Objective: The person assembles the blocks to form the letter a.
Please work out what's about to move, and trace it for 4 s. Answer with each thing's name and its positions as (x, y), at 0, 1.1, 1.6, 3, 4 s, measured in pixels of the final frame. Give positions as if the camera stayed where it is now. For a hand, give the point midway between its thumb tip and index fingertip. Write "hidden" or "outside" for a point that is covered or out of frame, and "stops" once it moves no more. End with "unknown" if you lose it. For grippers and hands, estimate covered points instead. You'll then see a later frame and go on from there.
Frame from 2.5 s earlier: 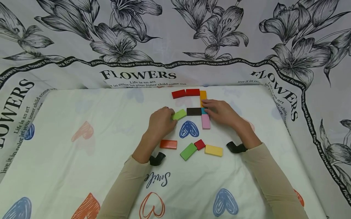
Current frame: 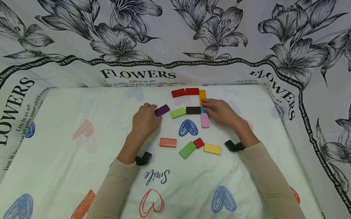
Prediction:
purple block: (162, 110) (162, 122) (166, 124) (170, 126) (169, 124)
left hand: (155, 113) (156, 128) (161, 130) (165, 134) (165, 132)

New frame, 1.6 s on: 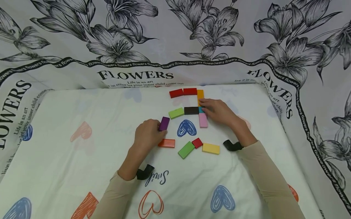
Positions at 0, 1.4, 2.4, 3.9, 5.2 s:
left hand: (159, 131) (163, 134) (163, 132) (164, 132) (163, 137)

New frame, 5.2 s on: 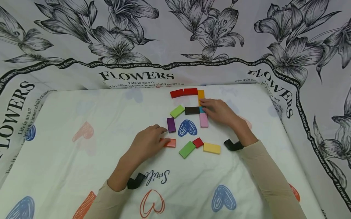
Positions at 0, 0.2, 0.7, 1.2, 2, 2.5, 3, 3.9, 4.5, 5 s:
coral orange block: (171, 143) (171, 143) (170, 143) (178, 143) (182, 140) stops
left hand: (164, 137) (161, 143) (162, 144) (171, 143) (175, 140) (175, 139) (175, 138) (175, 138) (176, 138) (176, 135)

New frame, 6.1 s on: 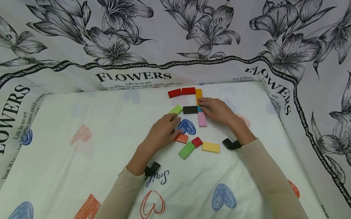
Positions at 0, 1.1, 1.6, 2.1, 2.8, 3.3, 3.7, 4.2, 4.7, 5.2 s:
pale yellow block: (211, 147) (211, 147) (210, 147) (211, 147) (212, 139) (212, 135) stops
left hand: (178, 127) (171, 129) stops
right hand: (195, 106) (204, 138) (209, 149) (212, 151) (214, 143) (214, 139) (209, 140) (194, 144) stops

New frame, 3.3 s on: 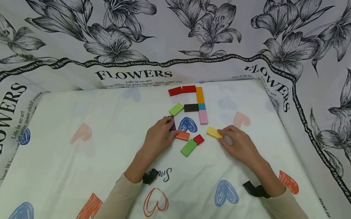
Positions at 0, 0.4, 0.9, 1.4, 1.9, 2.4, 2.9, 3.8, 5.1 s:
small red square block: (199, 139) (199, 139) (199, 139) (198, 139) (199, 139) (199, 133) (203, 128) stops
right hand: (215, 137) (211, 138) (196, 142) (194, 142) (194, 142) (196, 135) (201, 129) (201, 130) (188, 151)

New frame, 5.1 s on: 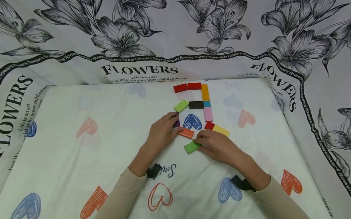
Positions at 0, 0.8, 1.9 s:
green block: (192, 147) (199, 140) (199, 135)
right hand: (192, 148) (199, 141) (199, 134)

